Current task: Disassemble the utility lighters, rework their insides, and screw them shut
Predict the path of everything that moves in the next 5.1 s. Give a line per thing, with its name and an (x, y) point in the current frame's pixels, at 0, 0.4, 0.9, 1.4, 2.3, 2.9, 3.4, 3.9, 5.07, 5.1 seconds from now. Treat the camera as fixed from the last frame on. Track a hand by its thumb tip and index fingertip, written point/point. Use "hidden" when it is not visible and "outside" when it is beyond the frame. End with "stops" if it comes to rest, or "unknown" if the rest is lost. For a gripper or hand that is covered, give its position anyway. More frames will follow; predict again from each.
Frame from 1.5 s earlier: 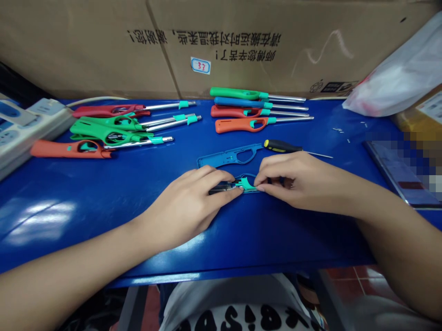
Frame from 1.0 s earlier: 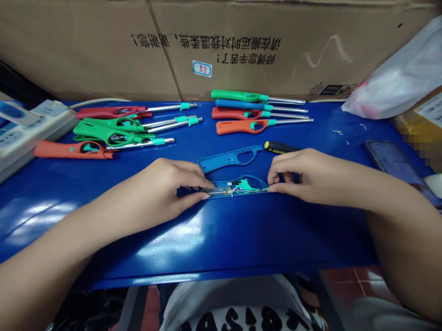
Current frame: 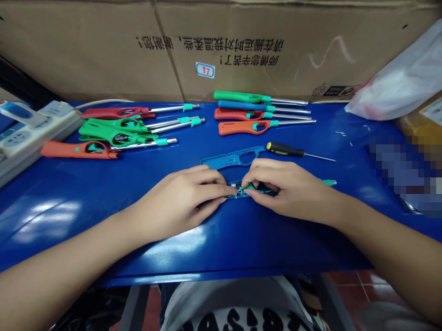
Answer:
left hand: (224, 199)/(240, 195) (221, 199)/(242, 196) (221, 197)/(243, 196) (226, 197)/(238, 191) (226, 196)/(238, 191) (226, 198)/(235, 190) (212, 174)/(216, 166) (208, 160)/(213, 161) (203, 155)/(203, 156) (205, 158)/(205, 158)
right hand: (249, 190)/(243, 192) (251, 191)/(245, 192) (251, 190)/(246, 188) (247, 189)/(245, 186) (245, 188)/(244, 186) (244, 188)/(244, 186) (278, 153)/(273, 155) (261, 170)/(251, 155) (282, 189)/(282, 186) (283, 190)/(282, 187)

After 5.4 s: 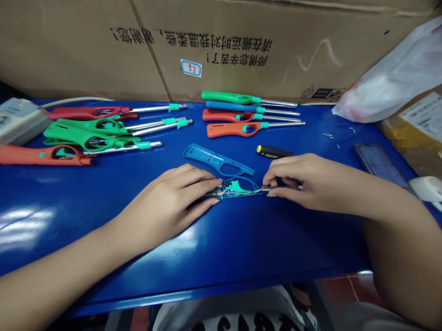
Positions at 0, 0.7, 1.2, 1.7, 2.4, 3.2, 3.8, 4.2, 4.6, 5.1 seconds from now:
left hand: (217, 202)/(225, 185) (212, 201)/(227, 189) (211, 203)/(231, 196) (211, 203)/(230, 194) (208, 205)/(230, 195) (209, 205)/(228, 198) stops
right hand: (272, 191)/(268, 195) (268, 190)/(266, 191) (263, 189)/(265, 198) (251, 197)/(259, 192) (247, 189)/(257, 191) (254, 191)/(259, 191) (253, 192)/(260, 193) (256, 191)/(261, 194) (260, 187)/(264, 195) (261, 196)/(265, 196)

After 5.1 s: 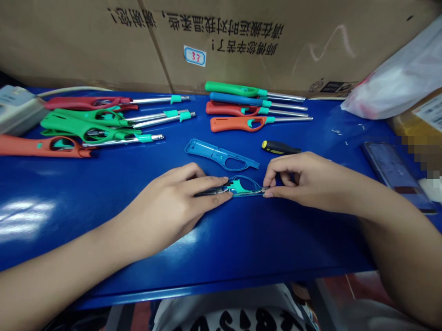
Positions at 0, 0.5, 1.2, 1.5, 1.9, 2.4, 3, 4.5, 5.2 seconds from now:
blue lighter casing half: (222, 156) (222, 156) (222, 156) (222, 156) (222, 156) (222, 156) (222, 156) (219, 154) (230, 185)
left hand: (214, 203)/(233, 196) (215, 204)/(233, 196) (216, 203)/(233, 195) (216, 203)/(234, 195) (214, 202)/(234, 193) (215, 202)/(234, 195) (216, 202)/(234, 195) (197, 161)/(206, 142) (215, 199)/(220, 181)
right hand: (266, 193)/(269, 193) (262, 186)/(269, 191) (254, 191)/(265, 192) (254, 190)/(264, 187) (253, 188)/(252, 187) (256, 189)/(254, 196) (255, 188)/(254, 197) (259, 159)/(257, 165) (273, 190)/(272, 189)

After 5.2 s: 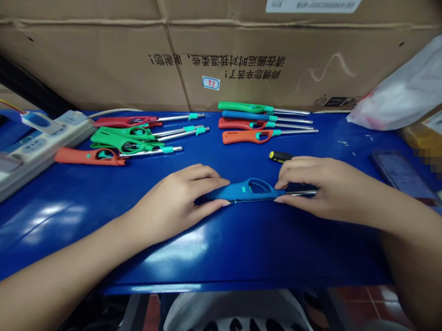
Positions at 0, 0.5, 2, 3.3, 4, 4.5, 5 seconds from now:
blue utility lighter body with metal nozzle: (251, 196) (251, 196) (249, 193) (255, 183) (250, 181) (249, 195) (231, 176)
blue lighter casing half: (240, 190) (240, 193) (239, 188) (244, 180) (239, 177) (240, 192) (220, 175)
left hand: (227, 203)/(231, 187) (228, 206)/(231, 190) (230, 199)/(231, 185) (239, 193)/(242, 173) (224, 187)/(230, 175) (231, 202)/(238, 195) (223, 177)/(216, 186)
right hand: (280, 197)/(279, 195) (277, 198)/(280, 200) (267, 194)/(268, 191) (261, 191)/(249, 176) (269, 186)/(268, 183) (255, 198)/(262, 197) (300, 170)/(293, 169)

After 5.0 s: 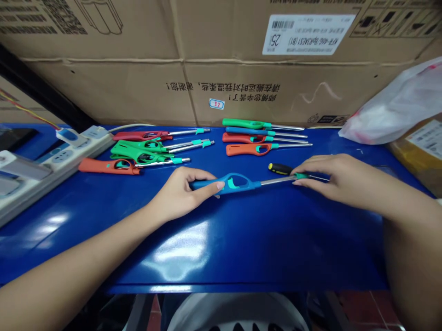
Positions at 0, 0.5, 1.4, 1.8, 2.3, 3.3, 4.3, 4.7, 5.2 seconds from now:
blue utility lighter body with metal nozzle: (235, 185) (242, 198) (241, 198) (246, 195) (255, 197) (255, 187) (262, 196) (264, 197) (268, 198)
blue lighter casing half: (225, 184) (234, 197) (233, 199) (236, 197) (244, 199) (245, 188) (251, 197) (253, 198) (256, 200)
black and yellow screwdriver: (283, 169) (283, 169) (283, 169) (283, 169) (283, 169) (283, 169) (283, 169) (288, 168) (375, 123)
left hand: (229, 186)/(221, 194) (239, 199)/(234, 203) (238, 195)/(232, 210) (233, 183)/(237, 208) (238, 208)/(241, 190) (234, 196)/(236, 182) (234, 204)/(237, 188) (235, 205)/(236, 190) (236, 208)/(239, 190)
right hand: (296, 180)/(290, 179) (266, 203)/(258, 205) (267, 200)/(263, 204) (272, 196)/(268, 198) (276, 197)/(275, 200) (271, 192)/(274, 190) (269, 192)/(274, 194) (278, 169)/(280, 166) (357, 127)/(368, 117)

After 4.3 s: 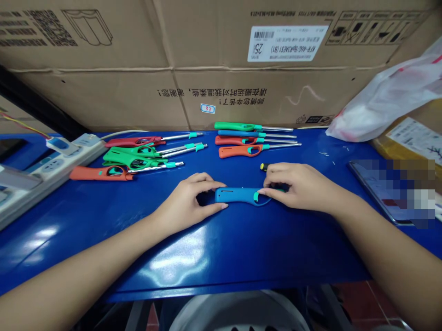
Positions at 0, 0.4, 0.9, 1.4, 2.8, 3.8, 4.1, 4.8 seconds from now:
blue utility lighter body with metal nozzle: (254, 196) (256, 197) (260, 197) (267, 203) (263, 205) (266, 206) (266, 206) (262, 207)
blue lighter casing half: (243, 197) (245, 198) (248, 200) (255, 205) (254, 208) stops
black and yellow screwdriver: (265, 167) (277, 167) (354, 122) (344, 121) (278, 158) (273, 169) (268, 174) (262, 176)
left hand: (227, 205)/(230, 189) (228, 206)/(229, 191) (229, 209)/(232, 191) (231, 212)/(239, 195) (231, 209)/(234, 206) (236, 221)/(241, 194) (236, 221)/(242, 196) (237, 221)/(243, 199)
right hand: (260, 191)/(266, 193) (269, 169)/(271, 166) (339, 126)/(349, 117) (357, 100)/(352, 108) (297, 144)/(290, 148) (278, 162)/(266, 161) (272, 174)/(259, 169) (254, 179)/(253, 161)

